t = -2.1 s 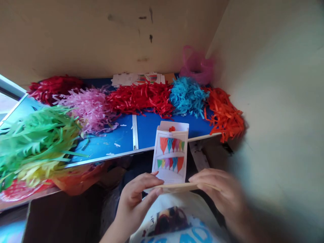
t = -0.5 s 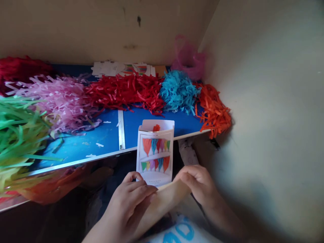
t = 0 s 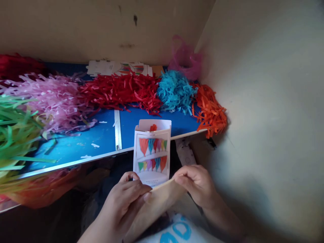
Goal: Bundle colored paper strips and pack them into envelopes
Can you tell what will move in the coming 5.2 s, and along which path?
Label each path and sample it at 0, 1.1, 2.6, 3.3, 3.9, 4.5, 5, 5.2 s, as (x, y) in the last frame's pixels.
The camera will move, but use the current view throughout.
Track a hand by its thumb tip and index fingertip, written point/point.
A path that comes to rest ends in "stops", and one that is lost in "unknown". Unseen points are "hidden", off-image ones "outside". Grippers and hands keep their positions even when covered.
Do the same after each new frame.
brown paper envelope: (158, 202) (168, 195) (152, 188) (154, 189) (143, 204) (144, 203) (140, 209) (136, 205)
left hand: (145, 193)/(153, 197) (163, 191)/(167, 197) (129, 198)/(134, 183) (142, 193)/(149, 190) (128, 189)/(134, 192) (131, 195)/(136, 198) (122, 202)/(127, 205) (111, 198)/(114, 198)
right hand: (176, 175)/(173, 184) (173, 189)/(170, 192) (185, 173)/(181, 174) (164, 179)/(160, 169) (152, 185)/(153, 194) (153, 186)/(153, 194) (155, 191)/(160, 193) (168, 180)/(174, 187)

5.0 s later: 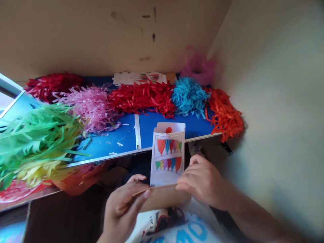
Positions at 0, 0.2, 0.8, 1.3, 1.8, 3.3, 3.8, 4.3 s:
brown paper envelope: (163, 198) (160, 194) (158, 188) (162, 194) (144, 170) (113, 149) stops
white box with tassel garland picture: (169, 155) (169, 155) (169, 155) (169, 155) (171, 150) (167, 172) (164, 171) (156, 174)
left hand: (149, 190)/(153, 192) (139, 186)/(140, 187) (139, 184)/(141, 183) (135, 186)/(134, 184) (104, 148)/(106, 149) unknown
right hand: (177, 183)/(180, 186) (187, 175)/(192, 182) (176, 180)/(177, 179) (179, 179)/(184, 182) (164, 190)/(162, 192) (198, 156)/(196, 154) (175, 190)/(172, 177) (197, 188)/(190, 182)

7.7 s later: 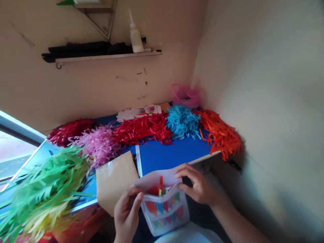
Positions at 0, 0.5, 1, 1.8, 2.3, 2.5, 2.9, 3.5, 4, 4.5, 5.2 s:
white box with tassel garland picture: (163, 204) (165, 202) (165, 200) (165, 200) (165, 207) (166, 211) (165, 213) (154, 222) (151, 228) (161, 226) (174, 226)
left hand: (140, 195)/(140, 191) (141, 193)/(140, 190) (145, 188)/(146, 173) (143, 189)/(145, 176) (142, 213)/(148, 206) (149, 212)/(148, 198) (145, 215)/(146, 203) (151, 224)/(149, 211) (150, 228)/(148, 220) (149, 210)/(154, 210) (181, 203)/(171, 177)
right hand: (180, 185)/(177, 180) (181, 181)/(178, 174) (174, 177)/(172, 166) (171, 172)/(169, 172) (177, 189)/(175, 183) (181, 199)/(176, 186) (179, 196)/(176, 192) (157, 212)/(154, 208) (159, 215)/(152, 215) (161, 205)/(159, 209) (182, 201)/(176, 184)

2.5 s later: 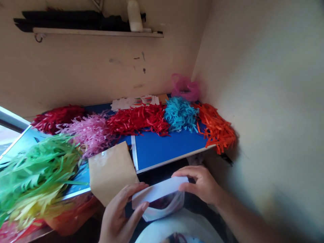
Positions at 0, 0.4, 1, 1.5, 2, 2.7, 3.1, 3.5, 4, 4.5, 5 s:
white box with tassel garland picture: (162, 199) (161, 201) (150, 209) (148, 215) (158, 212) (170, 213) (173, 208) (173, 209) (173, 208) (176, 208) (179, 208)
left hand: (144, 200)/(144, 187) (141, 203)/(142, 191) (147, 212)/(145, 200) (145, 215)/(144, 208) (145, 198)/(150, 198) (176, 192)/(168, 167) (174, 187)/(176, 174) (176, 190)/(182, 179) (175, 187)/(184, 181) (179, 190)/(185, 184) (180, 194)/(187, 188)
right hand: (177, 188)/(173, 176) (176, 186)/(173, 182) (153, 200)/(150, 197) (155, 203)/(148, 203) (157, 194)/(155, 197) (179, 190)/(173, 174) (172, 193)/(170, 183) (172, 192)/(169, 184) (177, 195)/(170, 183) (179, 192)/(172, 186) (181, 197)/(173, 185)

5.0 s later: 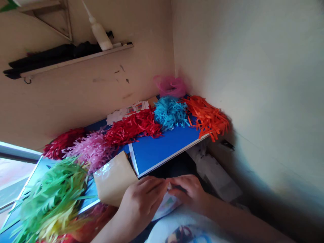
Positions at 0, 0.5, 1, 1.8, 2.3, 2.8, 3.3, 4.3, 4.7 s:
brown paper envelope: (115, 179) (115, 179) (115, 179) (115, 179) (119, 186) (121, 193) (117, 213) outside (102, 219)
white box with tassel garland picture: (167, 204) (167, 208) (169, 207) (150, 197) (149, 186) (139, 188) (111, 208) (111, 208) (127, 202)
left hand: (165, 191)/(171, 185) (166, 200)/(171, 193) (156, 213)/(167, 195) (145, 181)/(145, 181) (92, 179)/(93, 175) (100, 175)/(106, 171) (84, 229)/(71, 216) (74, 236)/(93, 221) (22, 230)/(40, 230)
right hand: (170, 193)/(164, 184) (170, 201)/(164, 188) (171, 201)/(164, 189) (161, 171)/(160, 171) (158, 158)/(157, 153) (156, 163)/(153, 162) (118, 196)/(120, 198) (80, 224)/(79, 228) (140, 169)/(139, 169)

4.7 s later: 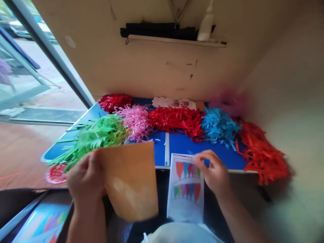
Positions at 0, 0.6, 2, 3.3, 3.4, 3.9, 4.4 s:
brown paper envelope: (131, 180) (146, 147) stops
white box with tassel garland picture: (186, 188) (210, 193) (289, 194) (268, 185) (262, 184) (197, 212) hidden
left hand: (99, 151)/(103, 159) (202, 181)/(205, 171) (239, 186)/(253, 182) (240, 183)/(249, 180) (242, 185)/(251, 186) (178, 227)/(165, 194) unknown
right hand: (197, 163)/(194, 162) (214, 177)/(221, 156) (271, 186)/(261, 192) (245, 177)/(245, 182) (245, 180)/(250, 178) (218, 186)/(206, 170) (168, 201)/(167, 197)

